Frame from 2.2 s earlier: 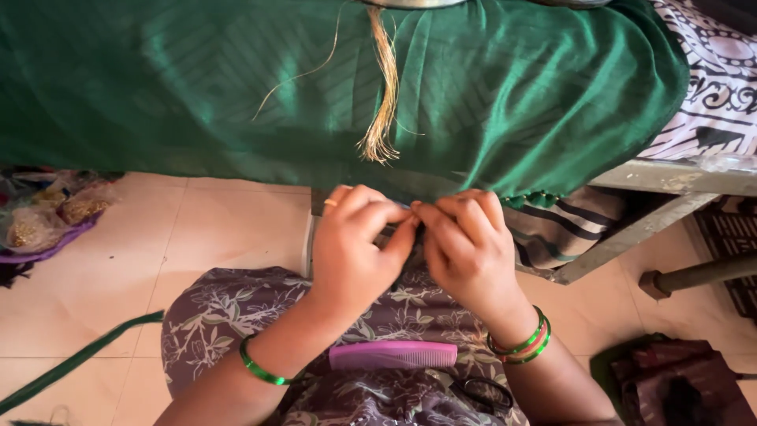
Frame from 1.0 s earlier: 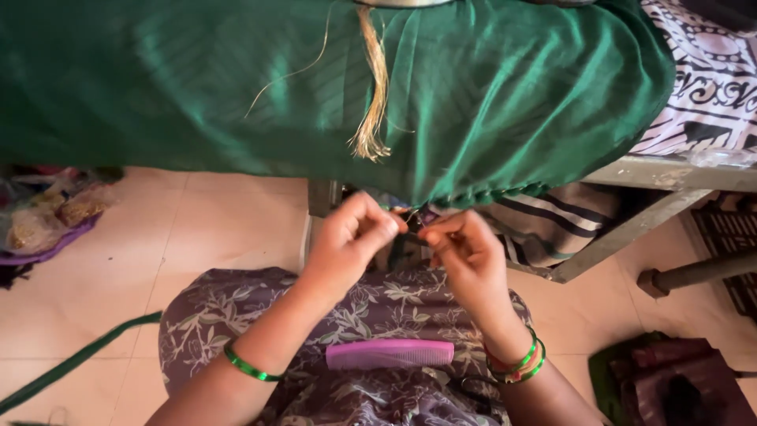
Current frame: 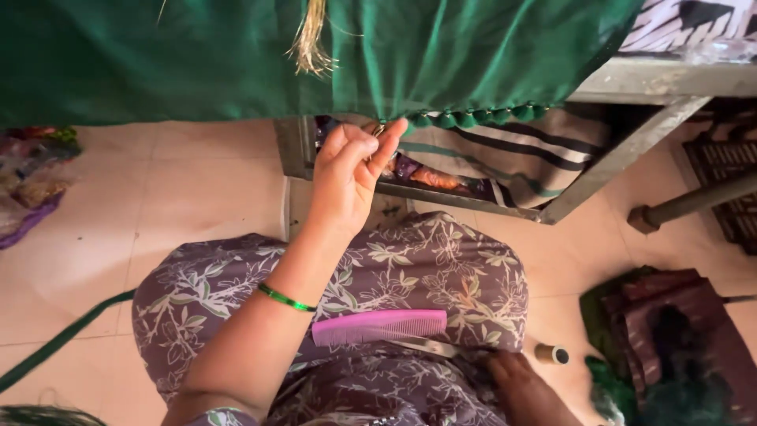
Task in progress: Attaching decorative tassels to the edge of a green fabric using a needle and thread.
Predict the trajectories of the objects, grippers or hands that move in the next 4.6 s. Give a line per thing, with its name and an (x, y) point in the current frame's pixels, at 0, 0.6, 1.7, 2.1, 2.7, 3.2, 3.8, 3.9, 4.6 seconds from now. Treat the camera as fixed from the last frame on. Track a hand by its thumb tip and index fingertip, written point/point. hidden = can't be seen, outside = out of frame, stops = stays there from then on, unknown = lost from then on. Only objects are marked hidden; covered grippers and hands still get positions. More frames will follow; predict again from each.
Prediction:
black-handled scissors: (455, 351) (486, 286) (495, 206) (494, 176) (443, 155) (448, 197) (430, 320) stops
green thread bundle: (363, 192) (365, 189) (360, 155) (365, 182) (372, 165) (341, 193) (313, 275) (315, 277) hidden
left hand: (370, 141)/(365, 146) (358, 142)/(352, 148) (370, 109)/(375, 109) (377, 137)/(388, 137) (374, 145)/(384, 143) (345, 172)/(357, 177) (304, 298)/(318, 300) (304, 296)/(318, 299) (382, 130)/(390, 133)
right hand: (501, 391)/(481, 355) (506, 341)/(503, 325) (516, 265)/(521, 245) (517, 240)/(544, 198) (476, 219)/(504, 170) (485, 241)/(495, 213) (434, 267)/(423, 262) (402, 249)/(387, 243) (449, 176)/(445, 166)

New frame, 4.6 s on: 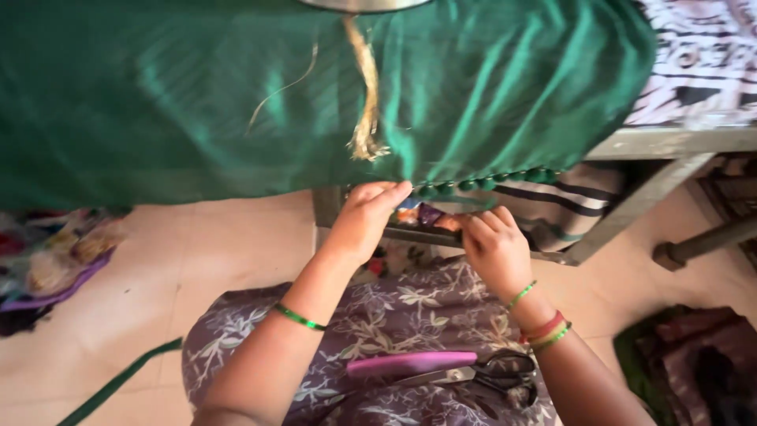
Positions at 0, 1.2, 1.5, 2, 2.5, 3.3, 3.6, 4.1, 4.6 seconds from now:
green thread bundle: hidden (509, 241) (439, 264) hidden hidden hidden (394, 252) (384, 261) (365, 258)
left hand: (404, 190)/(411, 191) (399, 271)/(398, 274) (386, 194)/(392, 198) (393, 219)/(396, 221) (392, 218)/(385, 226) (391, 221)/(395, 222) (390, 203)/(407, 230) (397, 184)/(407, 199) (379, 206)/(391, 219)
right hand: (466, 227)/(461, 218) (600, 187)/(602, 192) (436, 232)/(438, 229) (419, 222)/(412, 223) (420, 218)/(416, 220) (418, 218)/(415, 220) (403, 227)/(399, 228) (410, 234)/(396, 233) (417, 220)/(423, 219)

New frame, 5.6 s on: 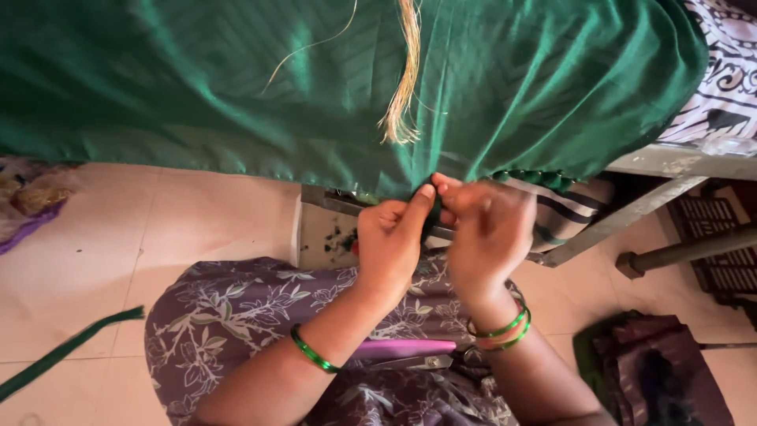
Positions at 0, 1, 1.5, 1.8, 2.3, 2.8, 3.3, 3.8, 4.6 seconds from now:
pink comb: (396, 348) (396, 348) (396, 348) (396, 348) (396, 348) (396, 348) (415, 319) (506, 223) (427, 317)
green thread bundle: (432, 211) (406, 229) (444, 195) (438, 269) (415, 220) (430, 224) (405, 199) (412, 196) hidden
left hand: (423, 194)/(424, 232) (413, 190)/(423, 211) (423, 210)/(424, 211) (427, 221)/(428, 219) (411, 215)/(419, 220) (429, 196)/(395, 215) (426, 172)/(422, 185) (425, 181)/(428, 195) (418, 195)/(424, 206)
right hand: (471, 185)/(476, 189) (562, 88)/(580, 90) (709, 117)/(675, 115) (482, 320)/(481, 311) (430, 194)/(408, 205) (431, 243)/(443, 232) (423, 322)/(411, 311) (488, 228)/(471, 211) (427, 323)/(414, 313)

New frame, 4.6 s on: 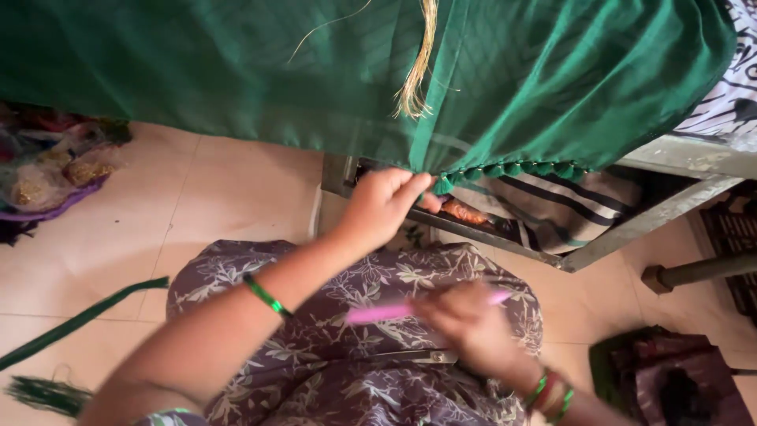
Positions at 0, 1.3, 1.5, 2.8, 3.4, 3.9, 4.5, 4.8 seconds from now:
pink comb: (426, 306) (386, 340) stops
green thread bundle: hidden (434, 224) (434, 223) (420, 199) (421, 230) hidden hidden hidden
single gold thread strand: (329, 21) (329, 21) (329, 21) (329, 21) (329, 21) (329, 21) (413, 156) (426, 183)
left hand: (426, 183)/(432, 196) (436, 177)/(439, 185) (433, 178)/(438, 181) (416, 197)/(427, 204) (425, 199)/(430, 212) (437, 203)/(436, 202) (430, 206)/(434, 208) (425, 195)/(434, 197)
right hand: (428, 314)/(415, 303) (443, 228)/(428, 239) (440, 231)/(425, 244) (433, 180)/(428, 194) (425, 214)/(417, 218) (389, 81)/(375, 56) (427, 206)/(420, 203) (488, 257)/(483, 255)

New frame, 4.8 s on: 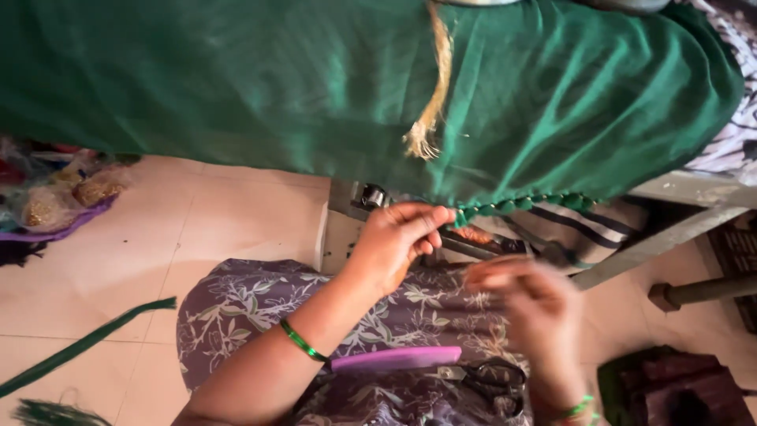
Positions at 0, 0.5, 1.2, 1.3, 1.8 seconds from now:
green thread bundle: hidden (439, 239) (444, 235) (436, 239) (396, 255)
single gold thread strand: (445, 208) (459, 237) (452, 228) (451, 226) (445, 218)
left hand: (439, 215)/(447, 217) (437, 215)/(445, 218) (439, 213)/(447, 218) (439, 213)/(447, 218) (440, 232)/(430, 234)
right hand: (503, 276)/(498, 275) (462, 263)/(456, 249) (443, 275)/(458, 244) (438, 270)/(446, 243) (462, 207)/(455, 199)

